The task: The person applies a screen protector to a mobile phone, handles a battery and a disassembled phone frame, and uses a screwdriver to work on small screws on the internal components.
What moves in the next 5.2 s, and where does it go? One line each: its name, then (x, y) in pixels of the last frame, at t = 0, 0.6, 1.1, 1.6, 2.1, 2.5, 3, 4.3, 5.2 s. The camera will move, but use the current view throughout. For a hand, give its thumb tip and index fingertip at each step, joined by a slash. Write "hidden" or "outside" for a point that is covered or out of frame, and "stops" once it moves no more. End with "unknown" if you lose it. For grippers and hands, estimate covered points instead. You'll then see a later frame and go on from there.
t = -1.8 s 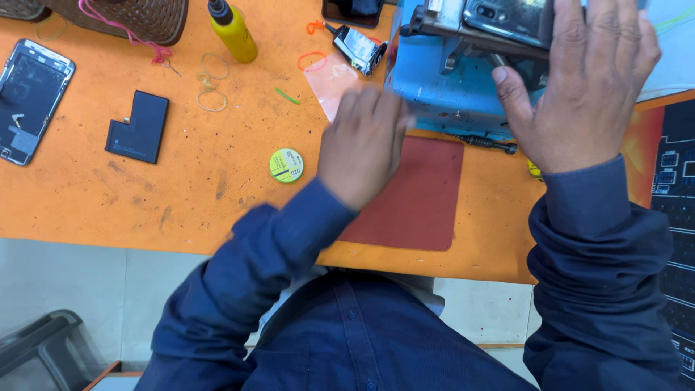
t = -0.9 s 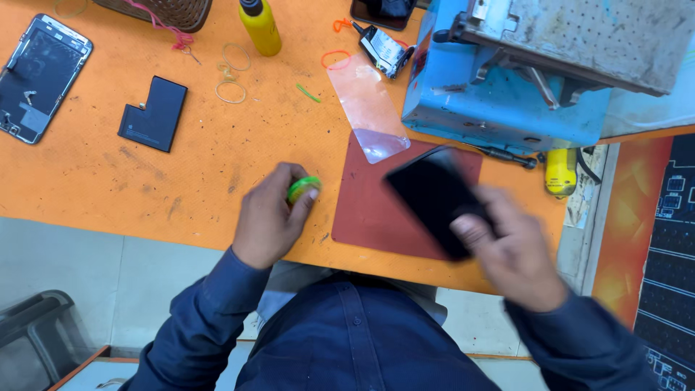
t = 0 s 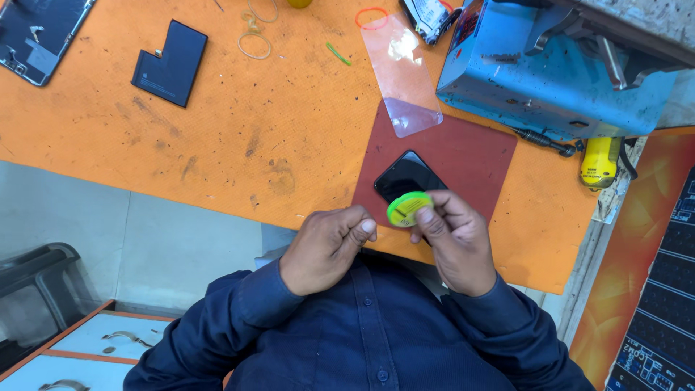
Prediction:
small green and yellow wire spool: (409, 209) (383, 238) (375, 256) (392, 258) (368, 221) (381, 190) (373, 152) (374, 166) (356, 170)
left hand: (373, 225)/(367, 235) (382, 237)/(384, 221) (374, 250)/(384, 249) (408, 262)/(402, 257) (385, 226)/(386, 215) (394, 195)/(398, 172) (383, 166)/(389, 149) (389, 170)/(387, 152) (375, 201)/(366, 169)
right hand: (426, 209)/(414, 202) (403, 254)/(400, 244) (515, 214)/(500, 220) (493, 227)/(472, 236) (456, 252)/(446, 263) (427, 170)/(432, 166) (422, 150)/(432, 157) (445, 157)/(456, 171) (459, 243)/(451, 170)

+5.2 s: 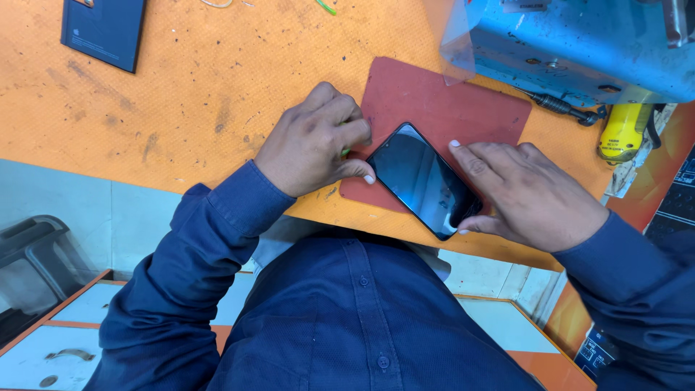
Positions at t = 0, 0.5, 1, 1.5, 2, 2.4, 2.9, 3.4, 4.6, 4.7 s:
black smartphone: (424, 181) (421, 177) (423, 175) (419, 173) (418, 169) (419, 168) (420, 167) (421, 171) (429, 168) (429, 168)
small green and yellow wire spool: (345, 146) (346, 140) (359, 120) (358, 123) (357, 123) (357, 122) (359, 122) (359, 123) (363, 110) (363, 110)
left hand: (367, 181)/(357, 144) (374, 173)/(371, 129) (381, 170)/(375, 134) (379, 168)/(382, 132) (382, 164)/(382, 129) (382, 161)/(379, 128) (386, 158)/(382, 129) (387, 160)/(380, 131) (388, 157)/(386, 118) (389, 157)/(386, 121)
right hand: (462, 227)/(457, 145) (484, 207)/(454, 140) (478, 210)/(457, 146) (477, 203)/(471, 159) (472, 198)/(479, 158) (474, 196)/(486, 157) (474, 194)/(489, 158) (472, 194)/(489, 163) (468, 223)/(471, 166) (467, 223)/(470, 167)

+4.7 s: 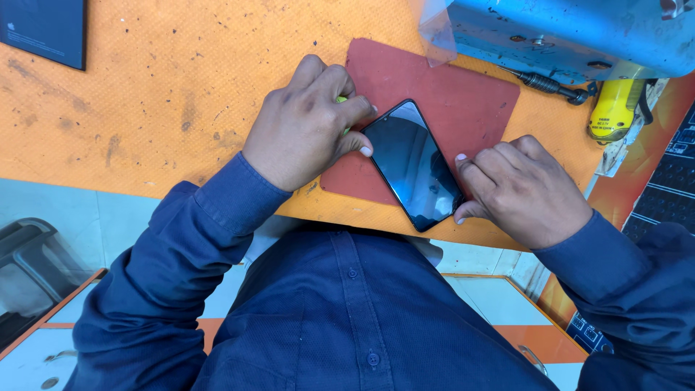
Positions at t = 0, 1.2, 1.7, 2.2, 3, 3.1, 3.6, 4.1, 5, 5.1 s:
black smartphone: (413, 166) (434, 161) (437, 159) (438, 155) (440, 160) (439, 159) (434, 155) (431, 158) stops
small green and yellow wire spool: (341, 104) (364, 86) (371, 76) (379, 65) hidden hidden hidden hidden hidden hidden
left hand: (371, 154)/(366, 116) (382, 133)/(397, 103) (382, 129)/(376, 86) (390, 121)/(400, 84) (390, 122)/(377, 86) (390, 122)/(378, 85) (389, 122)/(398, 88) (386, 125)/(389, 94) (373, 91)/(339, 66) (375, 95)/(336, 72)
right hand: (458, 220)/(459, 160) (474, 217)/(475, 175) (474, 215)/(473, 154) (473, 217)/(477, 170) (477, 220)/(474, 155) (475, 219)/(472, 157) (475, 211)/(477, 180) (468, 223)/(469, 175) (466, 224)/(467, 157) (465, 224)/(467, 157)

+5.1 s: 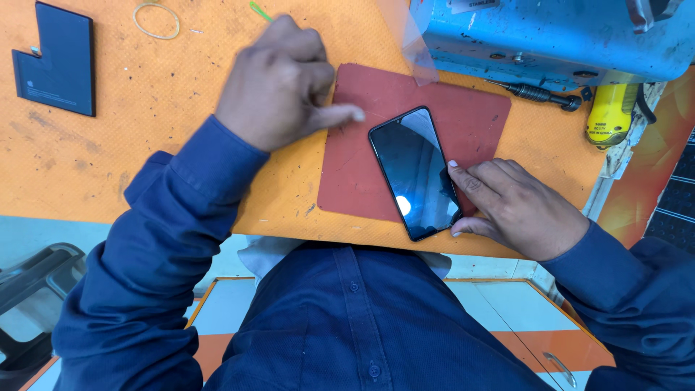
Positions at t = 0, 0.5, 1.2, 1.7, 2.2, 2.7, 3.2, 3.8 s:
small green and yellow wire spool: hidden hidden hidden (399, 201) (397, 200) (396, 201) (397, 241) (375, 240)
left hand: (354, 116)/(314, 99) (391, 197)/(406, 145) (416, 228)/(432, 195) (417, 223)/(432, 192) (415, 224)/(432, 193) (412, 226)/(431, 193) (434, 268)/(437, 215) (372, 209)/(405, 205)
right hand: (456, 233)/(452, 166) (455, 232)/(452, 169) (456, 228)/(458, 195) (474, 222)/(470, 204) (480, 242)/(469, 221) (487, 282)/(478, 263) (451, 286)/(456, 273) (446, 293)/(446, 273)

